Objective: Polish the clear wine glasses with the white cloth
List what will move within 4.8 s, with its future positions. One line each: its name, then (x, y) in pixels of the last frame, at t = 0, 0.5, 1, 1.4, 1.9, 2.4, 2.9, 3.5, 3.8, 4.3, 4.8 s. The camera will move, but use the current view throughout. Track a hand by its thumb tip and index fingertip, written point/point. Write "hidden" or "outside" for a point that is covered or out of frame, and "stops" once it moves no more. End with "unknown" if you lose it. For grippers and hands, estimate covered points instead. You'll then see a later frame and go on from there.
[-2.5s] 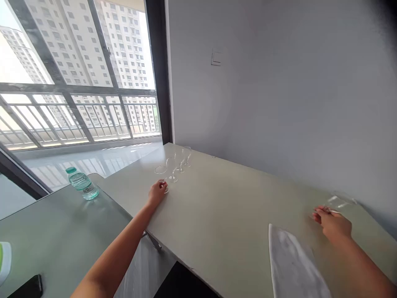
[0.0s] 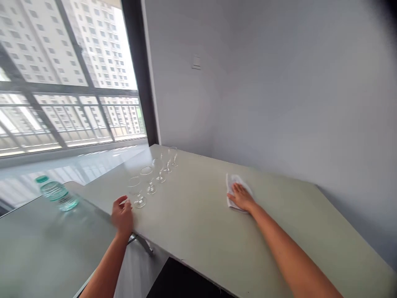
white cloth: (238, 190) (231, 208) (224, 228) (191, 223) (219, 230) (255, 217) (227, 209) (229, 216) (234, 219) (231, 228) (233, 228)
clear wine glass: (136, 192) (139, 194) (138, 193) (140, 191) (161, 194) (222, 192) (221, 194) (226, 206) (230, 203) (231, 214) (221, 219)
left hand: (129, 201)/(127, 197) (138, 206)/(136, 203) (135, 205)/(130, 200) (146, 193)/(134, 186) (170, 198)/(163, 190) (221, 200)/(220, 183) (221, 198)/(227, 188) (225, 214)/(231, 201) (230, 210)/(234, 196) (228, 220)/(231, 208) (223, 222)/(220, 226)

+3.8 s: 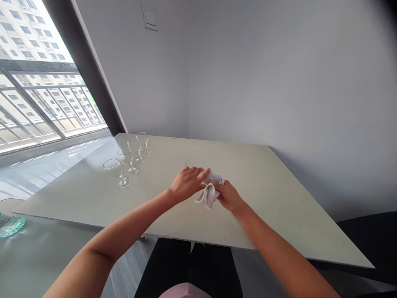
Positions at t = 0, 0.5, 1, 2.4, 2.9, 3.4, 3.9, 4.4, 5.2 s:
white cloth: (210, 190) (208, 198) (210, 198) (216, 187) (222, 189) (211, 191) (202, 193) stops
clear wine glass: (206, 177) (207, 187) (199, 194) (211, 168) (188, 171) (168, 158) (204, 156) (240, 150) (240, 151)
left hand: (206, 184)/(209, 170) (205, 193)/(206, 181) (200, 196)/(198, 200) (207, 175)/(207, 165) (188, 160)/(188, 163) (170, 152)/(172, 155) (210, 162)/(195, 146) (196, 174)/(192, 165) (187, 174)/(187, 166)
right hand: (210, 182)/(207, 186) (209, 194)/(208, 196) (215, 201)/(209, 203) (209, 179)/(207, 177) (208, 183)/(207, 179) unknown

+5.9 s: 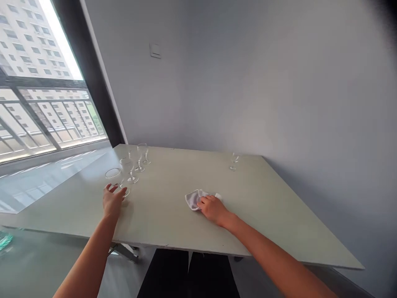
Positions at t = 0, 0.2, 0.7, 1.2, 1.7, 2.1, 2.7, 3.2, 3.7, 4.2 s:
white cloth: (197, 199) (206, 200) (227, 194) (203, 201) (203, 211) (206, 212) (200, 189) (204, 185) (202, 202) (197, 207)
clear wine glass: (117, 181) (117, 181) (180, 180) (196, 193) (205, 199) (207, 200) (199, 196) (209, 179) (197, 176) (196, 173)
left hand: (127, 188)/(111, 183) (130, 185)/(123, 182) (179, 188)/(177, 186) (195, 198)/(192, 191) (204, 204)/(204, 191) (201, 208)/(201, 195) (195, 204)/(192, 206) (203, 191)/(204, 183) (202, 177)/(197, 171) (203, 177)/(189, 165)
right hand: (199, 208)/(198, 210) (213, 192)/(209, 196) (238, 188)/(232, 184) (206, 204)/(200, 196) (208, 207)/(203, 206) (210, 206)/(205, 208) (203, 200)/(197, 192) (207, 188)/(200, 188) (205, 186)/(200, 190) (199, 186)/(195, 193)

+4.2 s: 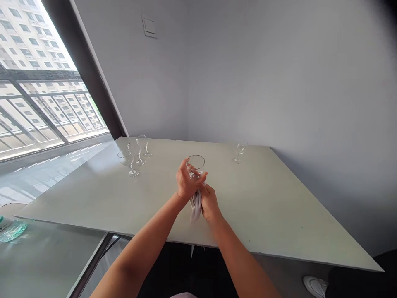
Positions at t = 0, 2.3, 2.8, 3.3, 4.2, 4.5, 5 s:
white cloth: (197, 204) hidden hidden (212, 200) (209, 191) (217, 178) (204, 199)
clear wine glass: (195, 168) (255, 157) stops
clear wine glass: (128, 163) (128, 163) (128, 163) (128, 163) (152, 164) (193, 171) (200, 183)
right hand: (199, 181)/(196, 188) (248, 165)/(249, 167) (249, 161)/(250, 160) (251, 173)/(251, 171) (215, 175)/(212, 179) (227, 173)/(218, 175) (206, 188)/(204, 196)

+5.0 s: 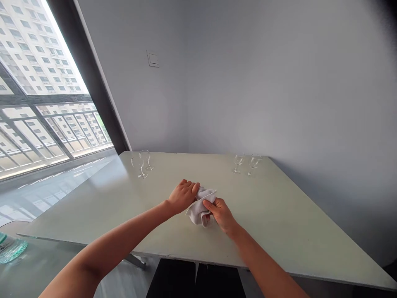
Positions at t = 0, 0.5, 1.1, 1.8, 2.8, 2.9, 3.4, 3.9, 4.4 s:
white cloth: (200, 207) (210, 211) (219, 185) (201, 179) (203, 191) (204, 188) (182, 201) stops
clear wine glass: (200, 195) (201, 203) (196, 192) (210, 177) (186, 180) (185, 182) (178, 168) (224, 169) (228, 162)
left hand: (197, 193)/(200, 188) (201, 203)/(196, 212) (192, 198)/(192, 201) (201, 190)/(203, 179) (192, 176)/(192, 180) (190, 177)/(190, 180) (186, 167)/(175, 163) (214, 185)/(204, 172) (208, 190)/(205, 180)
right hand: (206, 199)/(204, 207) (212, 214)/(211, 218) (219, 209)/(213, 202) (210, 186)/(201, 182) (200, 204)/(197, 190) (200, 200)/(200, 185) (205, 196)/(202, 195) (222, 179)/(220, 181) (226, 167)/(225, 170)

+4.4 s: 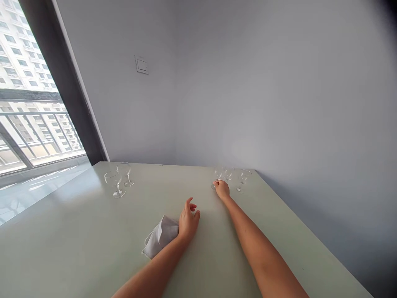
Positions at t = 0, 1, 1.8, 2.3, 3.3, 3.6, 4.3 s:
white cloth: (161, 236) (161, 236) (139, 254) (171, 231) (242, 240) (195, 244) outside
clear wine glass: (114, 184) (114, 184) (114, 184) (116, 184) (192, 196) (197, 202) (207, 233)
left hand: (197, 212)/(193, 200) (197, 212)/(192, 200) (116, 193)/(101, 190) (124, 187)/(122, 187) (190, 206)/(192, 206) (193, 210)/(194, 215) (199, 232)/(202, 221)
right hand: (215, 183)/(214, 186) (237, 185)/(237, 187) (152, 270)/(154, 245) (188, 222)/(187, 225) (256, 213)/(256, 199) (208, 218)/(205, 201) (211, 245)/(204, 243)

